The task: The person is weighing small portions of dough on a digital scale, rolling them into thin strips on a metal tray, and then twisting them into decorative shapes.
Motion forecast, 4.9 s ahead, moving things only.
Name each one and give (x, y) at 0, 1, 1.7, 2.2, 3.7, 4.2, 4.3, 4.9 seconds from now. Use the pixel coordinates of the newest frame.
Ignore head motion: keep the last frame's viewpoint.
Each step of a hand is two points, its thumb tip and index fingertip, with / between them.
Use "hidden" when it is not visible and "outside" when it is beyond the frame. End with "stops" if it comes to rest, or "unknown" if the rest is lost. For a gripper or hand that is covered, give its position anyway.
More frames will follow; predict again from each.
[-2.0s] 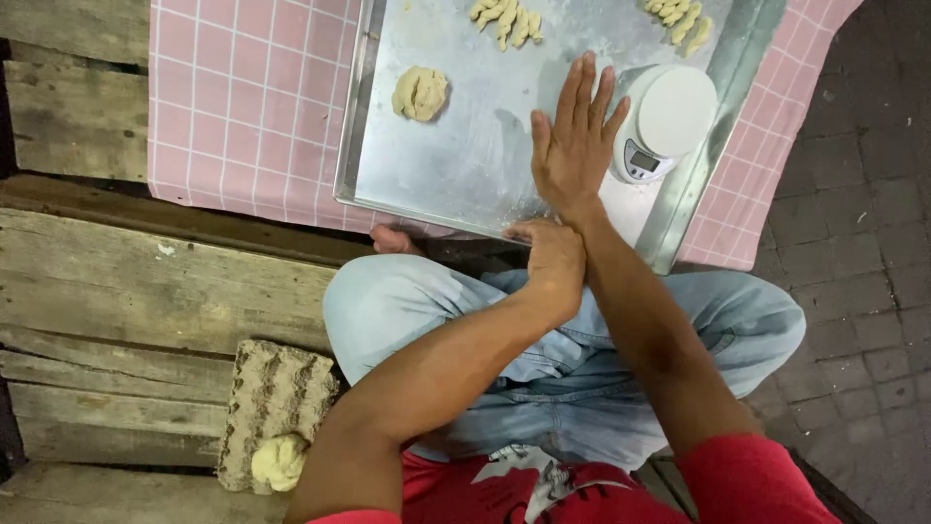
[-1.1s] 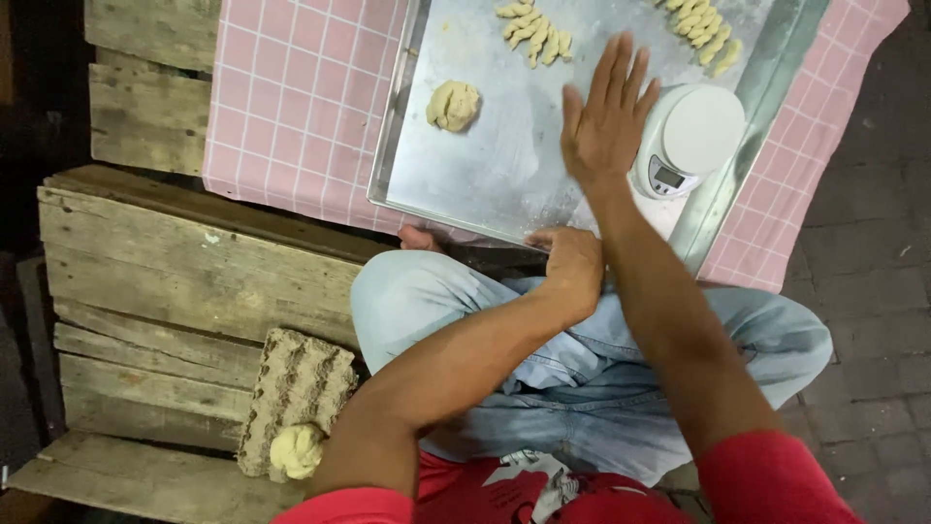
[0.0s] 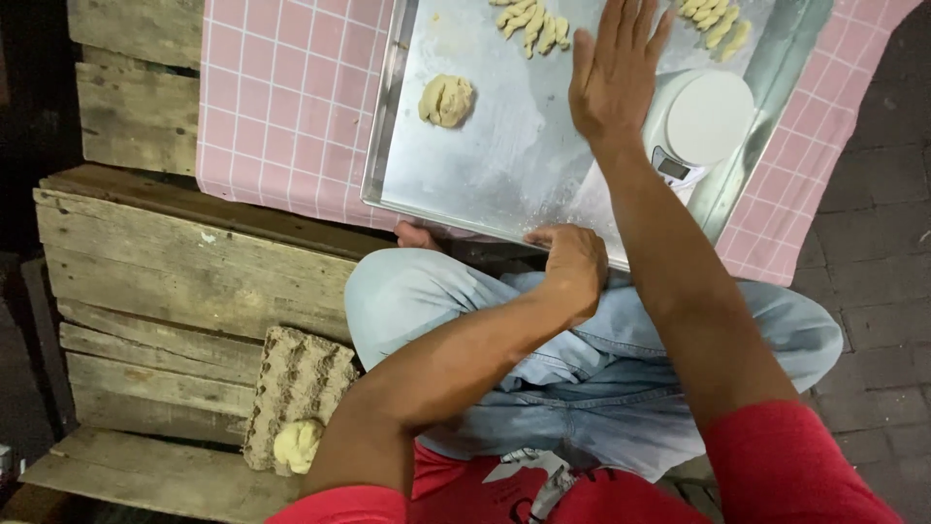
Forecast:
left hand: (563, 274)/(554, 253) (568, 268)/(558, 248) (564, 267)/(558, 245) (561, 273)/(555, 247) (559, 298)/(555, 257) (565, 268)/(555, 244) (568, 254)/(554, 242) (562, 247)/(553, 242)
right hand: (581, 32)/outside (583, 10)/outside (562, 63)/(614, 15) unknown

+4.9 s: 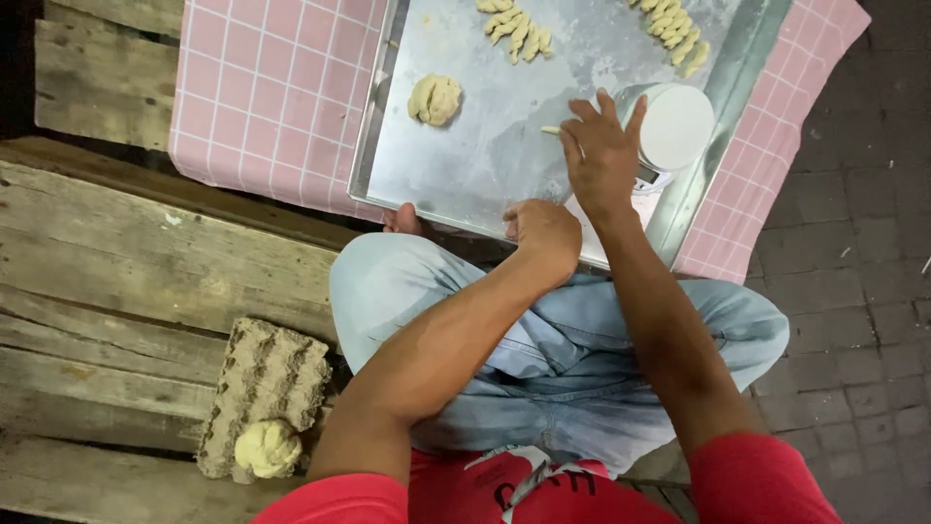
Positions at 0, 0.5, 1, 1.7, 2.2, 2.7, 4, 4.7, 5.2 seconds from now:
thin dough strip: (561, 134) hidden hidden (560, 102) (556, 113) (554, 122) (532, 148) (570, 147) (617, 100)
left hand: (544, 241)/(536, 237) (549, 241)/(537, 234) (547, 253)/(536, 241) (538, 140)/(531, 115) (548, 137)/(561, 91) (529, 164)/(541, 114) (500, 209)/(516, 153) (546, 149)/(541, 147) (605, 117)/(603, 110)
right hand: (565, 136)/(564, 127) (526, 125)/(569, 80) (550, 87)/(589, 37) (566, 133)/(594, 82) (555, 145)/(580, 94) (543, 167)/(566, 122) (544, 201)/(559, 156) (590, 155)/(588, 151) (612, 111)/(602, 107)

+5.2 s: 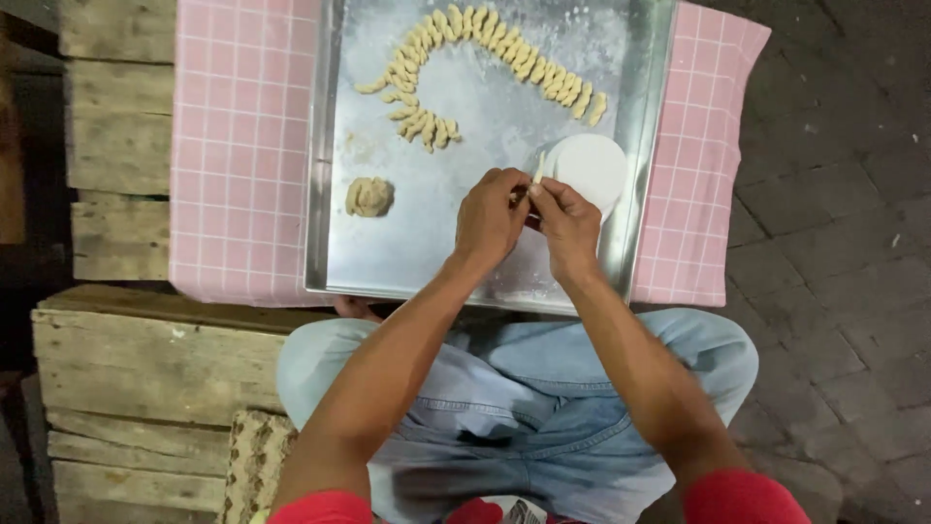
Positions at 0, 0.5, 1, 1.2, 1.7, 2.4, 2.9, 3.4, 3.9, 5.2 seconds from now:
left hand: (525, 194)/(526, 187) (529, 191)/(529, 183) (528, 184)/(521, 159) (530, 182)/(523, 164) (536, 177)/(524, 157) (533, 180)/(540, 167) (543, 180)/(538, 169) (535, 176)/(531, 175) (538, 174)/(538, 165) (522, 174)/(520, 157)
right hand: (534, 187)/(530, 182) (546, 183)/(548, 172) (544, 177)/(554, 173) (545, 180)/(551, 175) (544, 184)/(544, 175) (552, 178)/(558, 171) (546, 183)/(550, 177) (540, 182)/(544, 170) (543, 186)/(545, 171) (541, 182)/(551, 164)

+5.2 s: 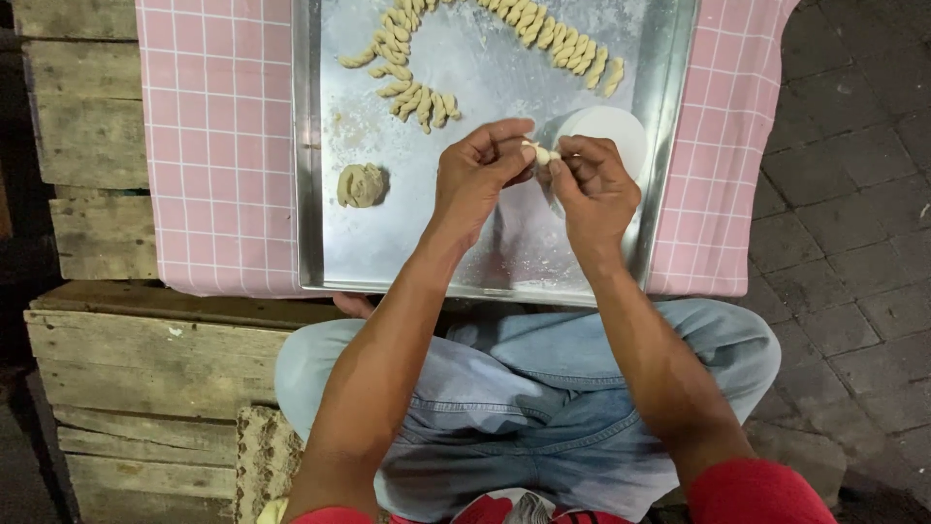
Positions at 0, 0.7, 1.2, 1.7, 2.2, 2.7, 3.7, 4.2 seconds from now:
thin dough strip: (541, 153) (543, 157) (529, 163) (510, 170) (502, 170) (486, 116) (464, 16) (464, 16)
left hand: (531, 152)/(529, 132) (524, 153)/(523, 143) (514, 166)/(512, 156) (489, 179)/(491, 174) (493, 179)/(484, 169) (482, 124)/(476, 118) (451, 63)/(429, 52) (453, 89)/(451, 91)
right hand: (553, 161)/(564, 140) (542, 164)/(561, 145) (534, 166)/(543, 148) (514, 172)/(517, 159) (551, 145)/(551, 136) (546, 148)/(546, 143) (531, 161)/(533, 148) (530, 163)/(531, 150)

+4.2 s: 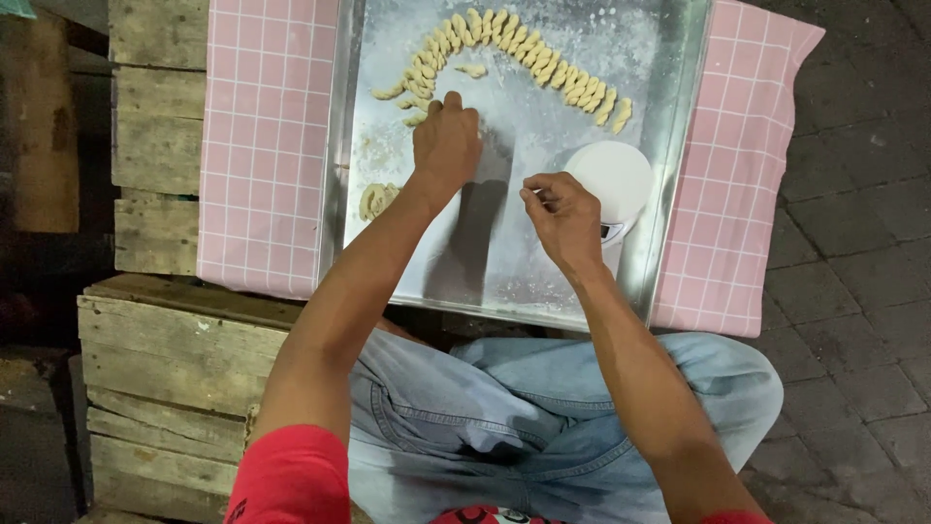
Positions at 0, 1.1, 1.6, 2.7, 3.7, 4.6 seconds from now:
left hand: (466, 130)/(465, 132) (463, 114)/(462, 112) (447, 131)/(428, 124) (451, 113)/(462, 104) (428, 129)/(430, 124) (454, 126)/(452, 118)

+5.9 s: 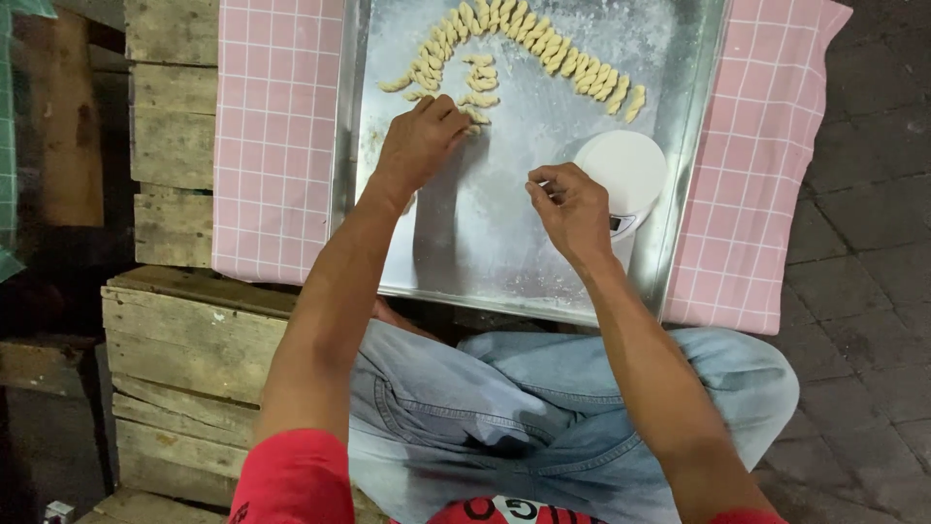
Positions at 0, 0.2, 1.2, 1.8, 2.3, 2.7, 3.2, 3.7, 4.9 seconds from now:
lump of dough: (407, 201) (407, 201) (407, 201) (422, 194) (430, 189) (616, 360) (548, 333) (496, 313) (584, 257)
twisted dough piece: (468, 128) (477, 120) (468, 93) stops
twisted dough piece: hidden hidden (463, 133) (469, 94) stops
left hand: (463, 131)/(461, 124) (463, 123)/(468, 118) (449, 134)/(446, 129) (435, 133)/(411, 122) (419, 154)/(393, 137) (567, 263)/(573, 210) (600, 232)/(569, 239) (601, 242)/(577, 177) (390, 416)/(365, 396)
right hand: (531, 192)/(532, 180) (531, 191)/(532, 179) (527, 192)/(528, 180) (553, 202)/(552, 192) (591, 233)/(594, 224) (587, 221)/(563, 220) (591, 211)/(555, 211) (627, 220)/(586, 235) (663, 197)/(636, 179)

